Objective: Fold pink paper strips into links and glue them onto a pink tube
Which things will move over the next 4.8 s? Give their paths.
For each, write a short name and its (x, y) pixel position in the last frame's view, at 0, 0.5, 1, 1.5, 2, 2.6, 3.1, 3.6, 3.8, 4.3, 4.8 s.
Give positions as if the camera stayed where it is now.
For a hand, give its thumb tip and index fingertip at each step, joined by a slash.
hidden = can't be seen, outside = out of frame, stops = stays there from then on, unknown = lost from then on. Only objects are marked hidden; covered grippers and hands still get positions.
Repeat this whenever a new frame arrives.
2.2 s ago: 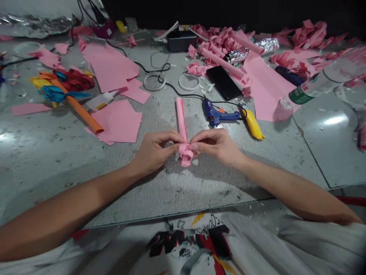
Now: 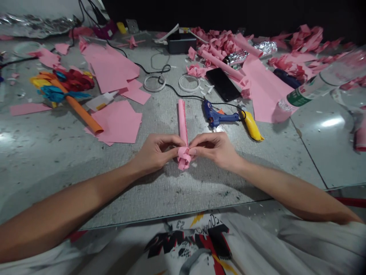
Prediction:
pink paper tube with folded links: (183, 134) (184, 133) (189, 127) (186, 128) (187, 128) (187, 129) (187, 130) (192, 129) stops
left hand: (189, 151)/(187, 154) (188, 144)/(185, 147) (188, 146)/(186, 154) (189, 149)/(188, 155) (188, 151)/(189, 148) (185, 148)/(187, 150) (185, 149)/(187, 151) (182, 148)/(182, 151) (185, 150)/(186, 154) (185, 145)/(187, 146) (185, 144)/(187, 144)
right hand: (188, 154)/(189, 151) (187, 148)/(189, 150) (194, 153)/(195, 156) (190, 154)/(187, 154) (193, 146)/(192, 149) (189, 148)/(191, 152) (191, 147)/(190, 150) (187, 154)/(187, 144) (188, 151)/(189, 149) (190, 150)/(189, 146) (191, 148)/(188, 145)

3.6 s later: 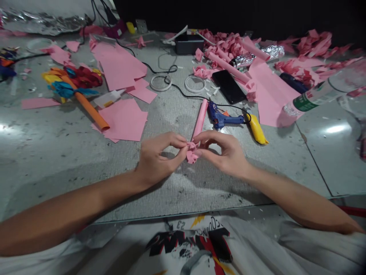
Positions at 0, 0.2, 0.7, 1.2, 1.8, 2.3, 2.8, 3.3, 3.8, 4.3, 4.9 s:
left hand: (187, 147)/(187, 151) (190, 150)/(191, 154) (190, 145)/(193, 146) (190, 144)/(192, 144) (189, 145)/(192, 147) (189, 146)/(191, 147) (192, 148)/(192, 150) (194, 149)/(193, 150) (191, 147)/(193, 146) (192, 148)/(192, 150) (191, 146)/(193, 149)
right hand: (193, 154)/(192, 144) (194, 151)/(194, 150) (195, 151)/(194, 146) (196, 148)/(194, 146) (198, 146)/(193, 145) (197, 147)/(193, 147) (195, 151)/(192, 150) (194, 150)/(193, 153) (195, 147)/(196, 146) (194, 151)/(194, 151) (193, 152)/(194, 151)

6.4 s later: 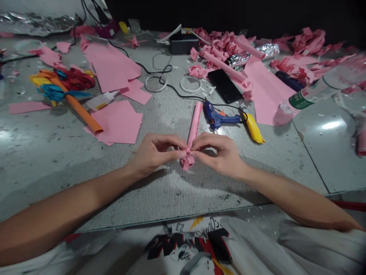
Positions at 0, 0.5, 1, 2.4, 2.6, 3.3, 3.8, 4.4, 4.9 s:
blue hot glue gun: (217, 118) (217, 118) (217, 118) (274, 100) (263, 112) (227, 149) stops
left hand: (188, 155)/(188, 151) (187, 153)/(185, 146) (187, 152)/(185, 145) (185, 145)/(183, 140) (185, 146)/(183, 139) stops
right hand: (190, 156)/(191, 155) (226, 236)/(241, 243) unknown

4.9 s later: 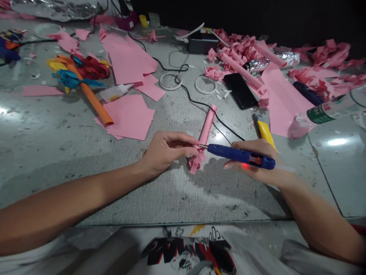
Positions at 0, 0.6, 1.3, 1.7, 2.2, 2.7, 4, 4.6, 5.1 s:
blue hot glue gun: (241, 157) (243, 160) (245, 162) (246, 162) (246, 162) (245, 162) (238, 176) (261, 161) (260, 126)
right hand: (221, 170)/(236, 165) (222, 171)/(242, 169) (226, 172)/(244, 172) (223, 169)/(245, 171) (224, 169)/(246, 171) (224, 169)/(244, 171) (238, 166)/(242, 174) (236, 167)/(249, 167) (226, 138)/(231, 133)

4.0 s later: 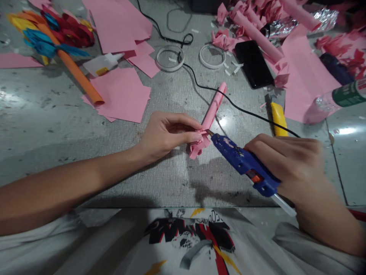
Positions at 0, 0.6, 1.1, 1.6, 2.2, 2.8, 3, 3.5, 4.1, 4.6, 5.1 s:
blue hot glue gun: (245, 163) (276, 147) (280, 106) (237, 124) (236, 123) (236, 123) (235, 123) (243, 118) (234, 119) (270, 117) (263, 127)
left hand: (206, 137)/(203, 130) (205, 133)/(200, 126) (204, 135)/(201, 126) (209, 139)/(209, 132) (212, 142)/(213, 135) (211, 143)/(211, 135) (208, 135)/(204, 127) (209, 136)/(205, 127) (210, 140)/(208, 132) (207, 132)/(203, 124) (205, 130)/(200, 122)
right hand: (246, 152)/(250, 161) (245, 154)/(260, 154) (235, 121)/(241, 114) (208, 141)/(223, 137) (205, 140)/(223, 136) (206, 140)/(217, 131) (208, 136)/(219, 129) (211, 135)/(225, 128) (207, 135)/(219, 129) (236, 127)/(237, 128) unknown

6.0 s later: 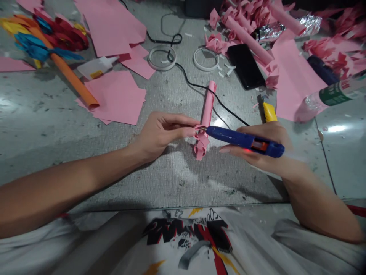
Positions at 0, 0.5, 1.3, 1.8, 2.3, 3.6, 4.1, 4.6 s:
blue hot glue gun: (245, 141) (244, 145) (243, 146) (229, 161) (241, 112) (238, 107) stops
right hand: (221, 156)/(246, 153) (220, 156)/(250, 157) (223, 153)/(251, 158) (238, 153)/(239, 162) (233, 121)/(238, 117) (206, 145)/(189, 128) (203, 155)/(190, 126) (207, 154)/(190, 123)

